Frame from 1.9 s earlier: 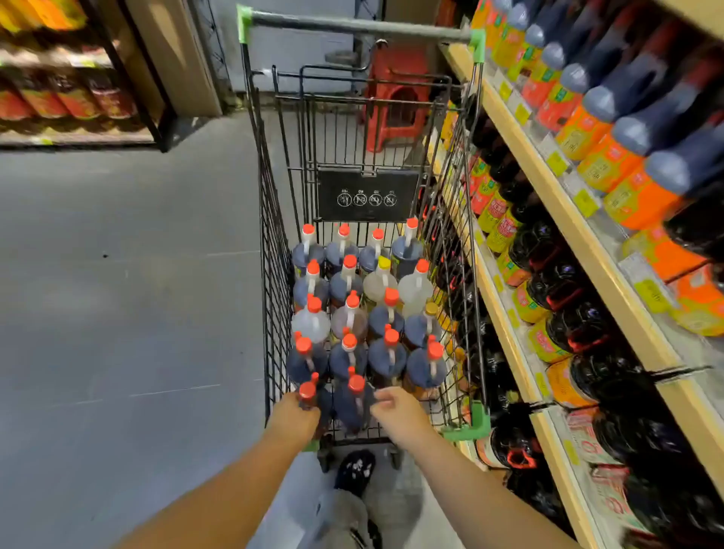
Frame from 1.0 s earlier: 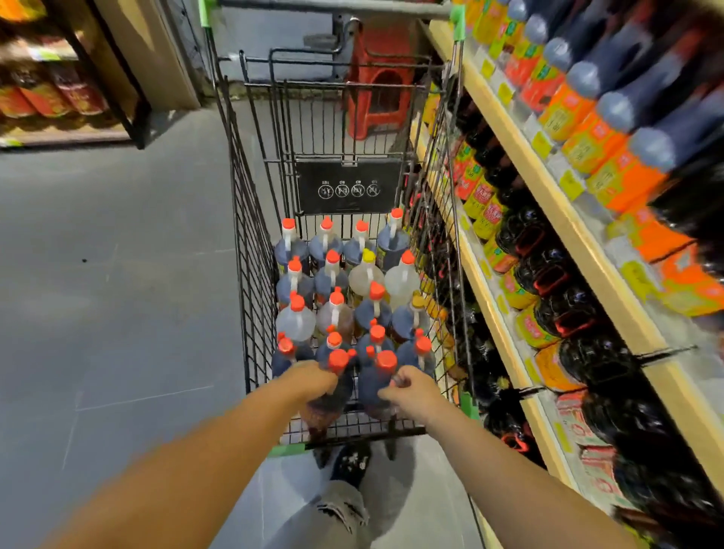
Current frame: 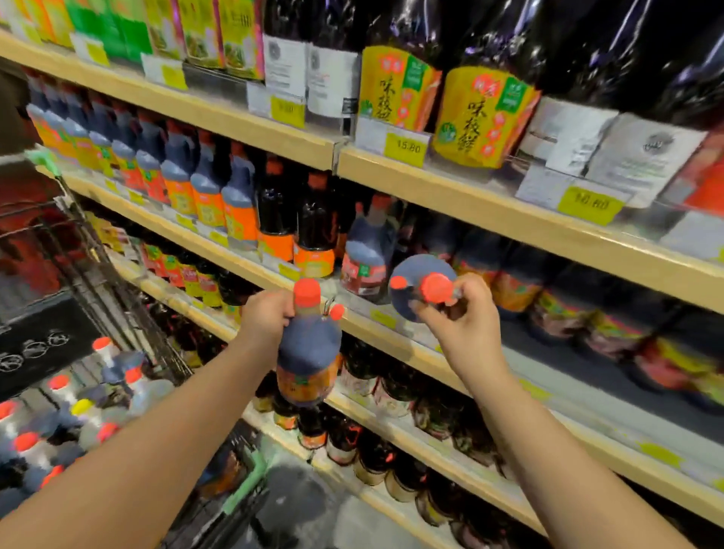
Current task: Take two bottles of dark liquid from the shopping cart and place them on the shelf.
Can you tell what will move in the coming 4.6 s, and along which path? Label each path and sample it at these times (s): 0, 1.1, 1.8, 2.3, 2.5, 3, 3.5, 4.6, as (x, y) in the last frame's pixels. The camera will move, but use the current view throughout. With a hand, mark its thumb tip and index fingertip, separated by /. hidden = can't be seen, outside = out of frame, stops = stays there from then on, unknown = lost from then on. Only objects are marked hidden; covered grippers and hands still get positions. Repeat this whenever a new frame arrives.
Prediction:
dark soy sauce jug with bright orange label: (308, 351) (364, 321) (462, 326) (487, 292) (479, 294) (468, 292) stops
dark soy sauce jug with maroon label: (422, 288) (417, 267) (422, 260) stops
left hand: (300, 304)/(298, 304) (360, 297)/(355, 303) (500, 326)/(515, 317) (435, 302)/(460, 279) (393, 318)/(411, 295) (389, 342)/(405, 304) (264, 542)/(272, 532) (163, 492)/(156, 492)
right hand: (416, 304)/(452, 308) (411, 254)/(437, 242) (405, 361)/(484, 339) (456, 304)/(506, 301) (444, 305)/(495, 310) (434, 304)/(485, 315) (338, 517)/(344, 520) (190, 481)/(199, 471)

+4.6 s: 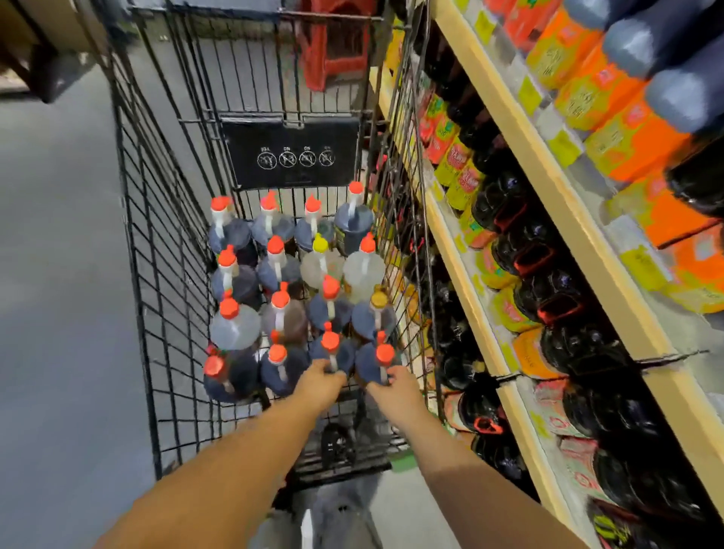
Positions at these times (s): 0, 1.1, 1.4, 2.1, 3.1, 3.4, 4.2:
dark soy sauce jug with brown and yellow label: (331, 354) (367, 419) outside outside outside outside outside
dark soy sauce jug with orange label: (379, 362) (468, 517) outside outside outside stops
left hand: (342, 375)/(336, 367) (383, 425)/(361, 427) outside outside outside unknown
right hand: (365, 386)/(378, 387) (465, 509)/outside outside outside outside outside outside

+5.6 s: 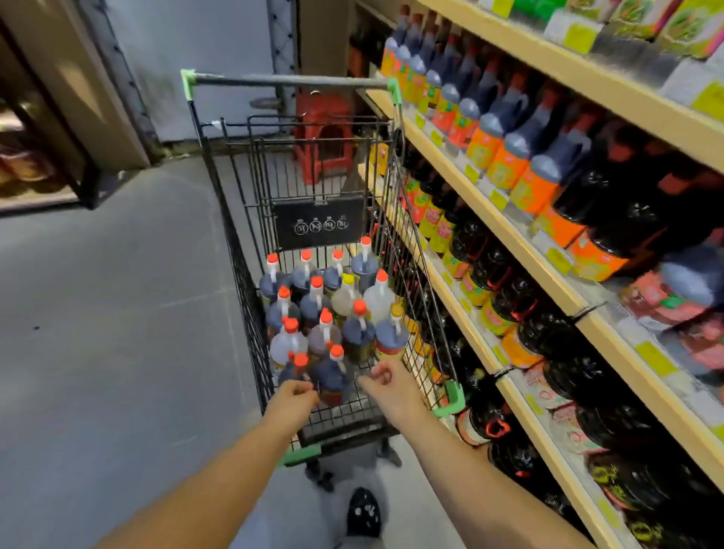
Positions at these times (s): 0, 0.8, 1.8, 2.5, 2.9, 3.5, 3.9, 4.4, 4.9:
dark soy sauce jug with brown and yellow label: (296, 375) (298, 372) (534, 367) outside outside outside outside outside outside
dark soy sauce jug with red and yellow label: (333, 375) (334, 363) (642, 478) hidden outside outside outside stops
left hand: (314, 397)/(317, 392) (319, 376)/(314, 381) (545, 333)/(543, 328) outside outside outside outside unknown
right hand: (358, 381)/(373, 379) (336, 383)/(337, 384) (612, 448)/(673, 481) unknown

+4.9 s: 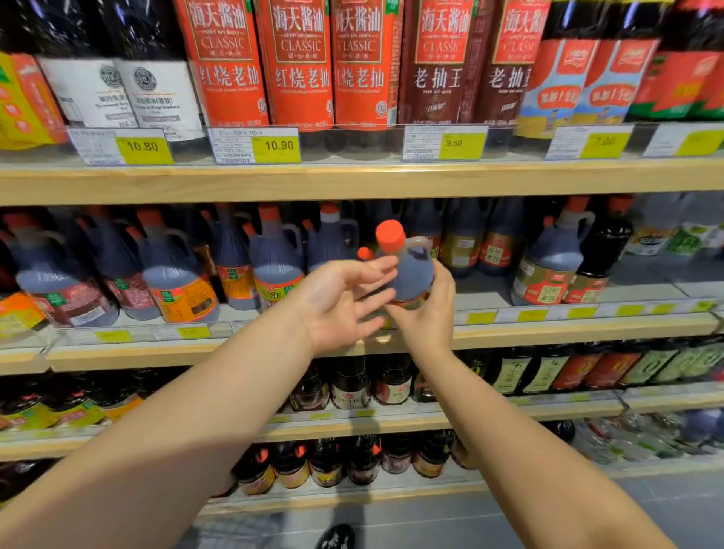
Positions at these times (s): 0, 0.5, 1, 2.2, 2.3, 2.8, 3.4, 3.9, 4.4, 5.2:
dark soy sauce jug with brown and yellow label: (405, 272) (385, 260) (386, 251) stops
dark soy sauce jug with red and gold label: hidden hidden hidden outside outside outside outside outside outside (390, 431)
dark soy sauce jug with gold cap: hidden hidden hidden outside outside outside outside outside outside (568, 373)
left hand: (381, 282)/(403, 262) (320, 323)/(326, 314) (328, 361)/(326, 332) outside outside outside outside outside outside (376, 397)/(378, 394)
right hand: (383, 294)/(423, 259) (370, 275)/(402, 255) (382, 307)/(395, 292) outside outside outside outside outside outside (507, 350)/(561, 361)

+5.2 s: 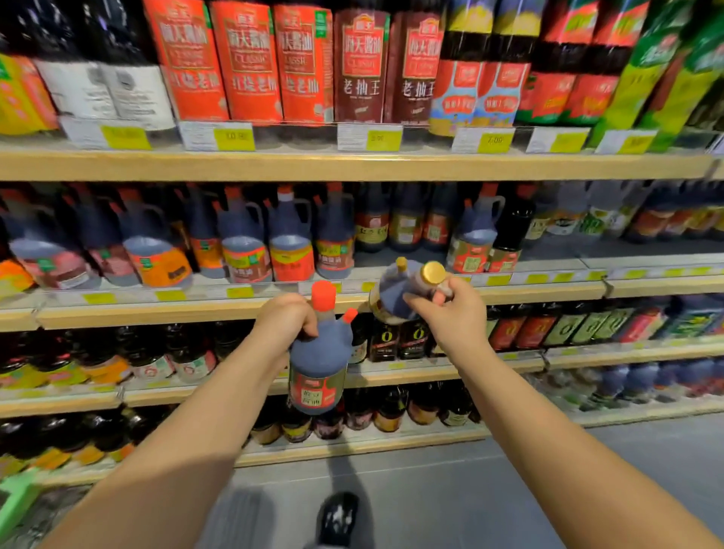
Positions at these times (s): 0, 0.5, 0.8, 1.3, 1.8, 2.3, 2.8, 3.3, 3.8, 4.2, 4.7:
dark soy sauce jug with red and gold label: (320, 357) (348, 289) (351, 287) (354, 289) (397, 275) (422, 269) (421, 227) (416, 238) (422, 233) (424, 239) (424, 239)
dark soy sauce jug with gold cap: (404, 291) (385, 236) (374, 231) stops
left hand: (309, 331)/(305, 323) (342, 268)/(336, 260) (343, 267)/(335, 258) (352, 263)/(345, 257) (423, 222)/(425, 239) (424, 243)/(444, 249) (361, 264)/(368, 258) (372, 279)/(373, 281) (375, 281)/(373, 282) (372, 294)/(370, 283) (184, 478)/(198, 482)
right hand: (406, 296)/(434, 299) (384, 236)/(405, 236) (369, 225)/(391, 215) (386, 235)/(398, 225) (398, 303)/(409, 274) (405, 292)/(436, 262) (407, 250)/(431, 220) (408, 262)/(432, 238) (402, 251)/(446, 236) (414, 273)/(434, 253) (238, 419)/(244, 422)

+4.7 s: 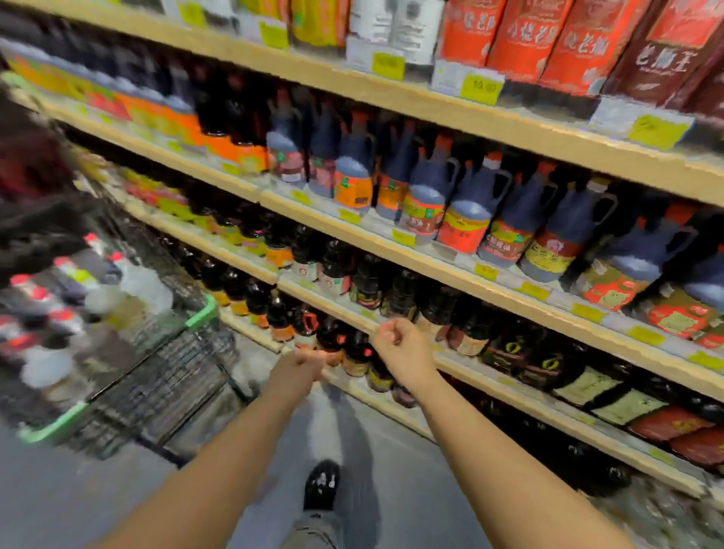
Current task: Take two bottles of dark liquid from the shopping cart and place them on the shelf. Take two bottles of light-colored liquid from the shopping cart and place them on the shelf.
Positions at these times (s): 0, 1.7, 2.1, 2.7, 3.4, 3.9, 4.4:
clear white vinegar jug with orange and white label: (51, 371) (20, 338) outside outside (438, 420) outside outside
pale amber rice vinegar jug with red cap: (96, 343) (52, 310) (43, 288) (32, 270) (528, 502) outside outside
left hand: (322, 355)/(330, 364) (55, 351)/(60, 364) unknown
right hand: (375, 337)/(379, 342) (87, 340)/(94, 339) (90, 309)/(90, 306) (156, 276)/(155, 279) (552, 454)/(580, 498) outside outside

